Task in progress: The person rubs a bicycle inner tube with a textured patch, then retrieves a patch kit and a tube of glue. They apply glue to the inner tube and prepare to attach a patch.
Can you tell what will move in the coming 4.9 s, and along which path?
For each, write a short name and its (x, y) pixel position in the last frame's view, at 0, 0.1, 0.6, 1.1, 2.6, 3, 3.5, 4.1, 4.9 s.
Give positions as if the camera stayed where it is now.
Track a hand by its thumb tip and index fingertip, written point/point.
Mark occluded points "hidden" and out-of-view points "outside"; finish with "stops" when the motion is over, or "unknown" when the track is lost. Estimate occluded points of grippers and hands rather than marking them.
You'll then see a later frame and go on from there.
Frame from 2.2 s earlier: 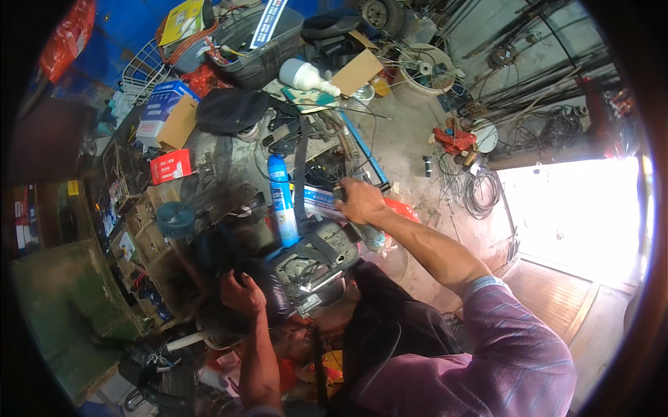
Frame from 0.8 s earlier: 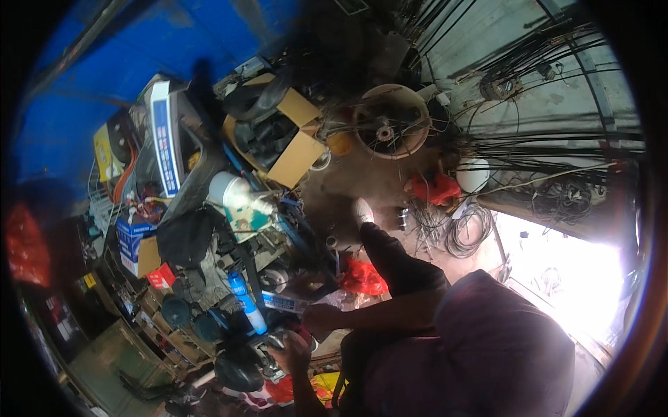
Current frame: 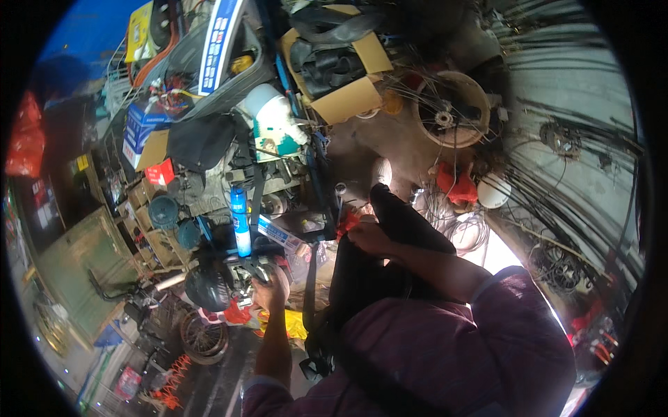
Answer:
left hand: (272, 274)/(253, 277) (272, 274)/(254, 277) (274, 269)/(265, 278) (278, 273)/(265, 277) (308, 330)/(305, 327) (327, 340)/(327, 336) (319, 345)/(320, 341) (261, 346)/(261, 342) (169, 285)/(169, 279)
right hand: (349, 235)/(352, 240) (348, 232)/(350, 238) (341, 214)/(345, 220) (327, 162)/(329, 165) (268, 296)/(262, 281) (274, 279)/(271, 267) (277, 286)/(279, 281) (230, 281)/(232, 272) (197, 286)/(194, 277)

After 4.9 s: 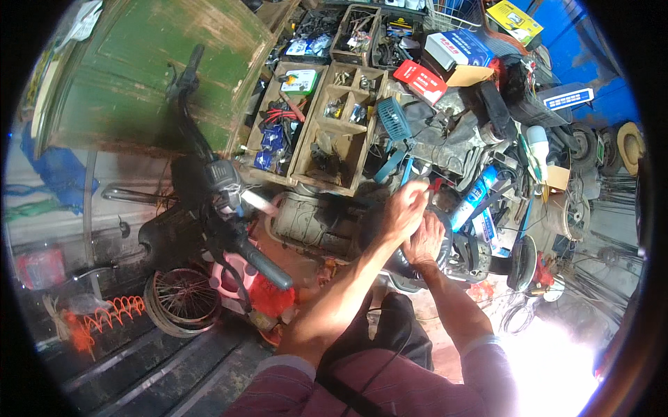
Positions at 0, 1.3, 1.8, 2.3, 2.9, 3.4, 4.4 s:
blue and white glue tube: (357, 114) (357, 114) (358, 111) hidden hidden (349, 98) (366, 124)
left hand: (426, 194)/(423, 186) (329, 136)/(330, 133) (367, 122)/(357, 114) (365, 125)/(360, 112) (365, 123)/(360, 112) (358, 105)/(351, 100) (362, 128)/(360, 125)
right hand: (406, 228)/(416, 214) (408, 212)/(416, 203) (408, 214)/(416, 207) (407, 212)/(415, 204) (408, 215)/(415, 205) (409, 218)/(416, 206) (411, 219)/(418, 207)

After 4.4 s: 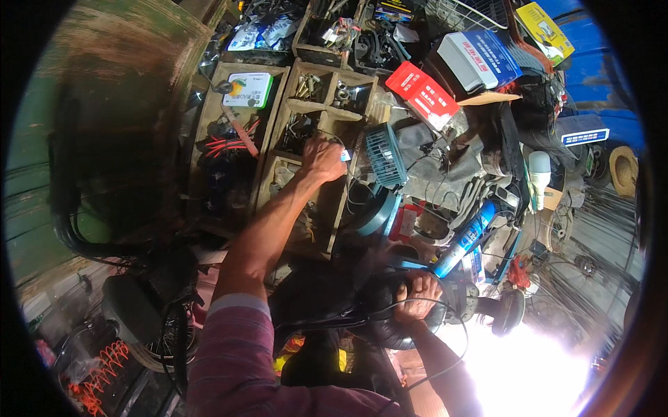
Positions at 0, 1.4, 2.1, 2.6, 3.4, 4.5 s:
blue and white glue tube: (344, 155) hidden hidden hidden hidden (330, 153)
yellow glue tube: hidden hidden hidden hidden (344, 141) (348, 166)
left hand: (338, 162)/(336, 156) (340, 150)/(342, 151) (336, 142)/(333, 143) (339, 147)/(337, 148) (347, 135)/(343, 140) (349, 163)/(345, 156)

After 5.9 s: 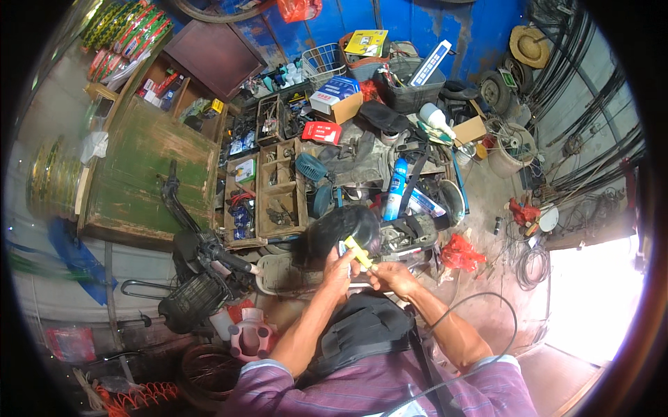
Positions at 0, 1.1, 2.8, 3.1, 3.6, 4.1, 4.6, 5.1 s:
blue and white glue tube: (343, 252) (310, 237) (367, 232) (381, 238) (398, 242) (406, 245) (414, 248) (392, 246)
yellow glue tube: (358, 253) (320, 225) (385, 225) (399, 234) (415, 243) (425, 251) (433, 255) (418, 254)
small white tube cap: hidden (338, 234) (397, 236) (410, 245) (430, 255) (443, 263) (449, 267) (438, 269)
left hand: (354, 248)/(352, 244) (314, 222)/(316, 224) (375, 216)/(385, 222) (389, 225)/(398, 231) (406, 235)/(415, 243) (411, 236)/(423, 247) (419, 242)/(430, 247) (407, 245)/(408, 241)
right hand: (373, 266)/(369, 275) (337, 237)/(344, 235) (390, 239)/(397, 231) (401, 248)/(411, 238) (422, 257)/(432, 249) (435, 263)/(445, 256) (442, 267)/(451, 260) (435, 273)/(441, 263)

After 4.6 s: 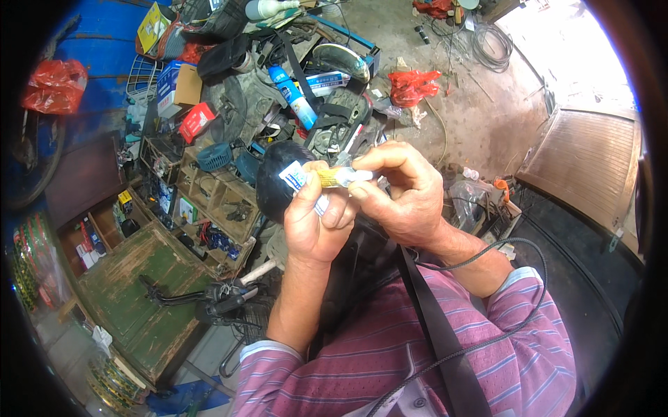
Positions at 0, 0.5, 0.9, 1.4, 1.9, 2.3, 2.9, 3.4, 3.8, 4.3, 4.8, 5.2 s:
blue and white glue tube: (304, 187) (282, 205) (285, 207) (214, 215) (228, 221) (279, 207) (446, 164) (562, 163) (584, 171) (606, 133) (612, 106) hidden
yellow glue tube: (330, 177) (316, 186) (319, 190) (216, 192) hidden hidden hidden hidden hidden hidden hidden hidden
small white tube cap: (362, 176) (357, 182) (346, 179) (334, 177) (335, 193) (359, 205) hidden hidden hidden hidden hidden hidden
left hand: (305, 173)/(320, 166) (296, 188)/(298, 178) (302, 196)/(302, 188) (208, 203)/(215, 197) (231, 211)/(236, 210) (239, 200)/(249, 199) (450, 139)/(460, 140) (549, 167)/(542, 171) (562, 171)/(547, 167) (542, 81)/(530, 86) (567, 72)/(562, 70) (576, 56)/(573, 57)
right hand: (351, 186)/(357, 165) (358, 189)/(354, 173) (354, 185)/(357, 186) (330, 185)/(330, 173) (332, 199)/(333, 190) (357, 211)/(356, 202) (452, 172)/(442, 171) (562, 164)/(558, 162) (586, 170)/(582, 170) (608, 134)/(605, 134) (612, 107)/(611, 106) unknown

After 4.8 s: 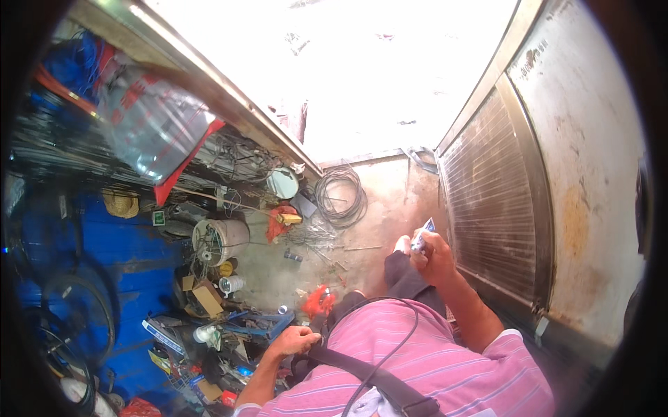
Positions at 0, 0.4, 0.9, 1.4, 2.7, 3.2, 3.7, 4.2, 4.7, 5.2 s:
blue and white glue tube: (424, 235) (436, 142) (434, 86) (366, 60) (321, 91) (337, 36) (371, 15) (379, 0) outside outside
left hand: (319, 338)/(312, 346) (327, 277)/(324, 287) (328, 189)/(324, 202) (343, 178)/(344, 191) (348, 205)/(352, 208) (349, 145)/(351, 151) (336, 103)/(338, 108) (320, 64)/(320, 69) (337, 35)/(337, 39) (345, 20)/(345, 24)
right hand: (424, 236)/(419, 242) (439, 140)/(432, 143) (437, 84)/(427, 86) (364, 55)/(362, 62) (318, 95)/(321, 103) (335, 38)/(336, 42) (366, 17)/(366, 20) (373, 1)/(371, 4) outside outside

